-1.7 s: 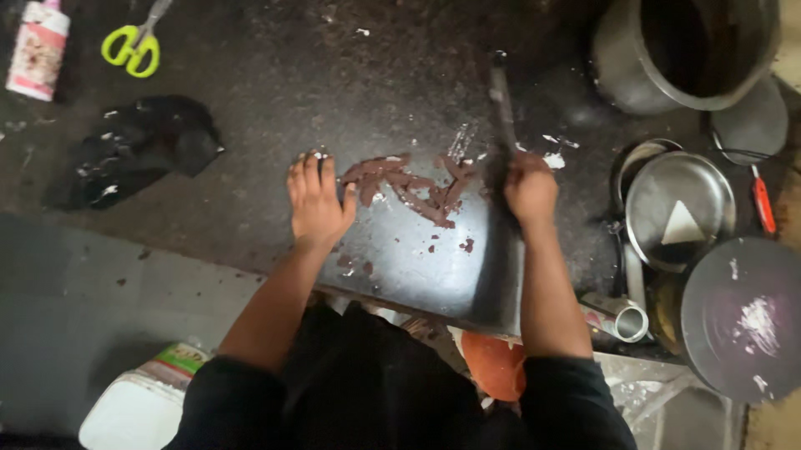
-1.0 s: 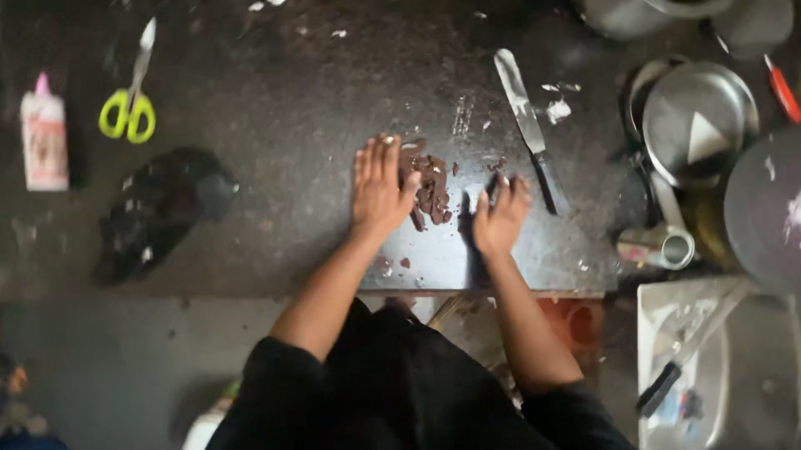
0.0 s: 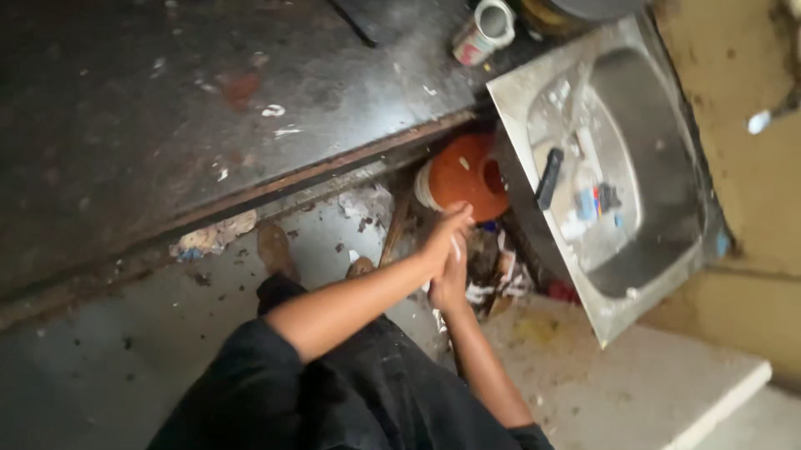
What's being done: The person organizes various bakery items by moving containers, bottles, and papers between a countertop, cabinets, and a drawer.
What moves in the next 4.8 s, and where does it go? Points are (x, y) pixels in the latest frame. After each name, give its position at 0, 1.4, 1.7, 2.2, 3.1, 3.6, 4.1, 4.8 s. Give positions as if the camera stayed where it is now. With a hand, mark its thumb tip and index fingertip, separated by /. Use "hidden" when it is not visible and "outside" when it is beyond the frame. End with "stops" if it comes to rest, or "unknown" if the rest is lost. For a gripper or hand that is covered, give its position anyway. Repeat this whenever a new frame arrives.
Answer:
black-handled palette knife: (354, 22) (210, 39) (272, 90) hidden hidden hidden hidden hidden
black cloth: hidden (162, 45) outside (94, 77) outside outside outside outside
left hand: (462, 210)/(463, 207) (173, 69)/(179, 51) outside/(195, 5) (107, 64)/(104, 63) outside outside outside outside
right hand: (436, 260)/(449, 231) (218, 103)/(214, 77) (241, 91)/(250, 87) (571, 139)/(603, 139) outside outside (23, 92)/outside outside

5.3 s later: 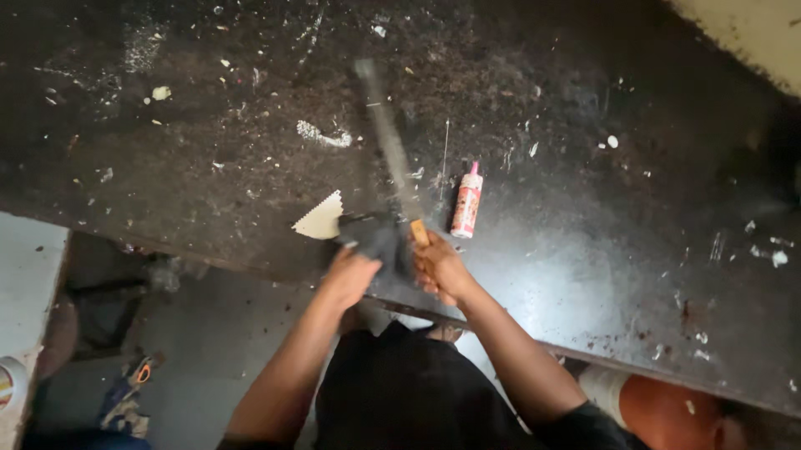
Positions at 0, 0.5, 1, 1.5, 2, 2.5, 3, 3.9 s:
black cloth: (379, 247) (430, 221) (481, 208) (361, 169) (357, 237) (379, 234) (230, 341) (134, 248)
long wooden-handled knife: (397, 162) (411, 142) (512, 227) outside outside outside hidden hidden
pink and white squeeze bottle: (467, 204) (467, 204) (467, 204) (467, 204) (467, 204) (467, 204) (467, 204) (155, 308)
left hand: (374, 263)/(374, 253) (430, 219)/(439, 209) (485, 178)/(490, 184) (359, 149)/(365, 159) (344, 212)/(342, 207) (364, 207)/(364, 206) (211, 343)/(233, 331) (160, 269)/(158, 258)
right hand: (421, 250)/(418, 237) (451, 271)/(455, 271) (570, 358)/(570, 349) outside outside outside (658, 74)/(712, 39) (197, 298)/(184, 266)

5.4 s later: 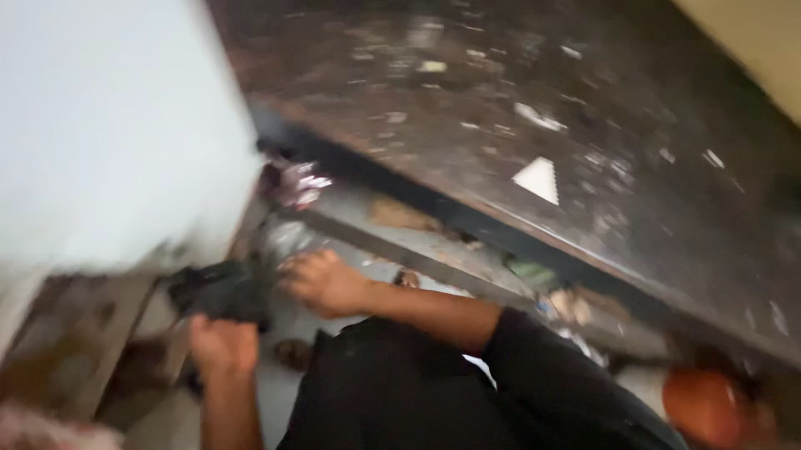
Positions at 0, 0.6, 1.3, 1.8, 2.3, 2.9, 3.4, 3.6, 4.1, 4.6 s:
black cloth: (223, 294) (247, 358) (436, 206) (470, 173) (482, 153) (510, 183) (491, 149) (427, 154) (442, 146) (443, 137)
white triangular cake scraper: (539, 180) (511, 182) (481, 143) (477, 132) (474, 132) (474, 144) (434, 129) (418, 115) (417, 94) (413, 85)
left hand: (203, 295)/(218, 292) (220, 364)/(230, 351) (441, 230)/(452, 220) (484, 192)/(476, 166) (485, 184)/(473, 156) (467, 164)/(455, 126) (422, 161)/(420, 143) (429, 172)/(417, 161) (429, 154)/(413, 129) (430, 144)/(413, 119)
right hand: (300, 296)/(279, 280) (515, 183)/(523, 184) (469, 214)/(472, 185) (478, 187)/(467, 149) (493, 133)/(483, 102) (534, 172)/(530, 160) (509, 146)/(496, 123) (437, 142)/(421, 134) (438, 131)/(421, 112) (436, 121)/(423, 101)

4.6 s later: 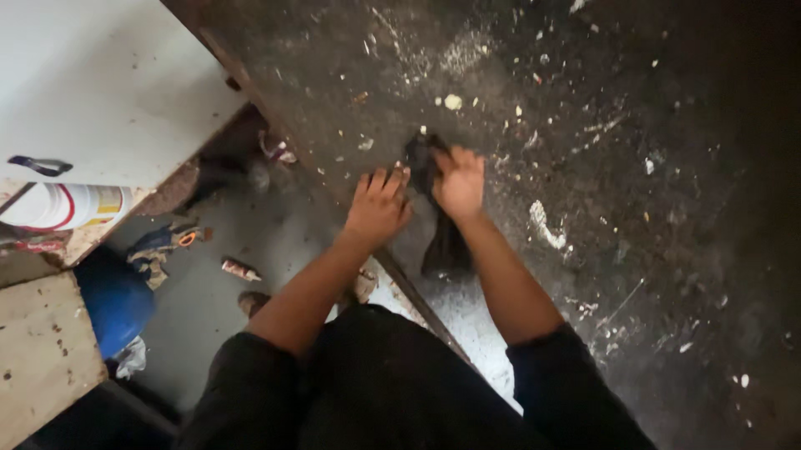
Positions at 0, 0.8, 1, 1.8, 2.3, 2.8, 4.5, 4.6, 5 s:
black cloth: (438, 200) (485, 263) (485, 293) stops
white triangular cake scraper: (423, 132) (434, 179) (421, 181) (360, 279) (340, 310) (226, 292) hidden hidden hidden
small dark nozzle bottle: (240, 271) (240, 271) (240, 271) (240, 271) (248, 293) outside hidden hidden hidden
white cabinet door: (45, 356) (45, 356) (45, 356) (45, 356) (45, 356) (45, 356) outside outside outside
left hand: (410, 206)/(405, 169) (414, 204)/(407, 170) (405, 212)/(395, 166) (252, 306)/(239, 286) (258, 289)/(244, 287) (11, 305)/outside outside outside outside
right hand: (439, 180)/(436, 151) (508, 220)/(511, 219) (492, 197)/(503, 175) (346, 291)/(354, 272) (340, 314)/(345, 312) (243, 292)/(241, 288) outside outside (400, 271)/(431, 244)

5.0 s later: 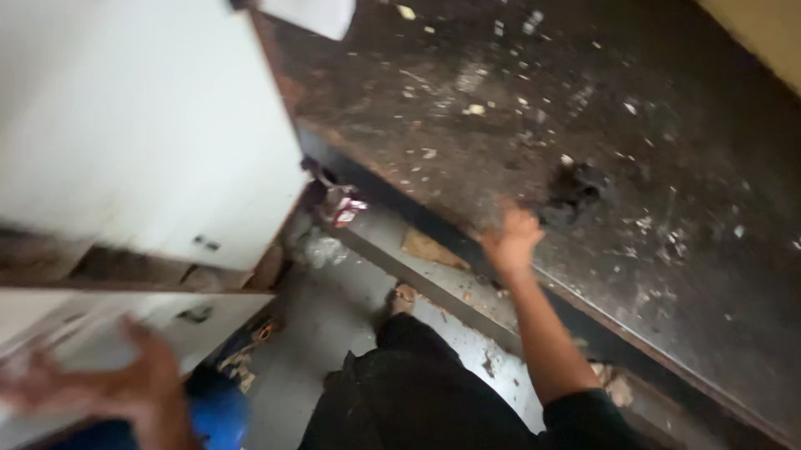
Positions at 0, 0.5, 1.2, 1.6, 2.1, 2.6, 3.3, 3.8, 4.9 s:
black cloth: (573, 194) (495, 146) (372, 75) hidden hidden hidden hidden hidden hidden
white paper sheet: (310, 15) (310, 15) (272, 31) (346, 18) (552, 241) (645, 350) (739, 375) (650, 343) (344, 305)
white cabinet door: (125, 331) (168, 333) stops
left hand: (149, 313)/(68, 330) (206, 224)/(134, 213) (278, 38)/(259, 27) (345, 32)/(326, 9) (538, 234)/(543, 232) (657, 349)/(666, 339) (722, 363)/(716, 336) (650, 322)/(620, 315) (331, 352)/(298, 351)
right hand: (486, 231)/(503, 197) (521, 169)/(513, 149) (364, 123)/(364, 98) (385, 60)/(386, 47) (575, 260)/(616, 249) (657, 385)/(666, 373) (796, 390)/outside (736, 333)/(739, 322) (385, 287)/(378, 283)

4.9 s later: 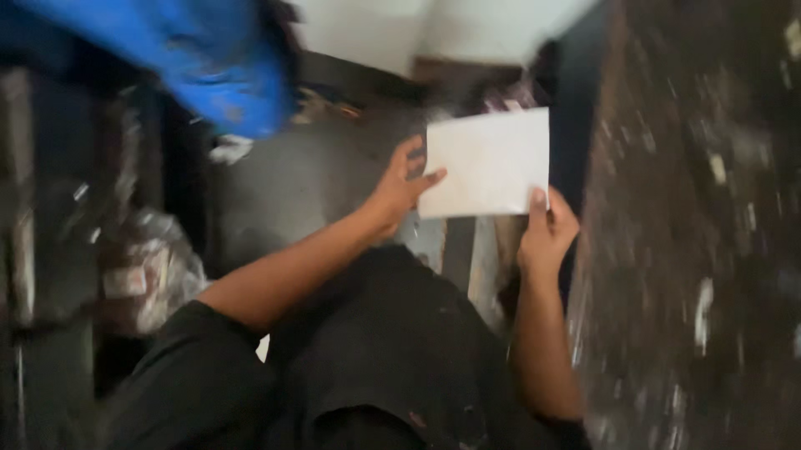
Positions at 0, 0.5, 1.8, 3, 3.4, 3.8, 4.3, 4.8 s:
white paper sheet: (486, 162) (303, 88) outside outside outside outside outside hidden
white cabinet door: (363, 31) (363, 31) (363, 31) outside outside outside outside hidden
left hand: (433, 172)/(412, 141) (274, 144)/(283, 136) outside outside outside outside outside outside
right hand: (538, 192)/(532, 185) (357, 67)/(343, 80) outside outside outside outside outside outside

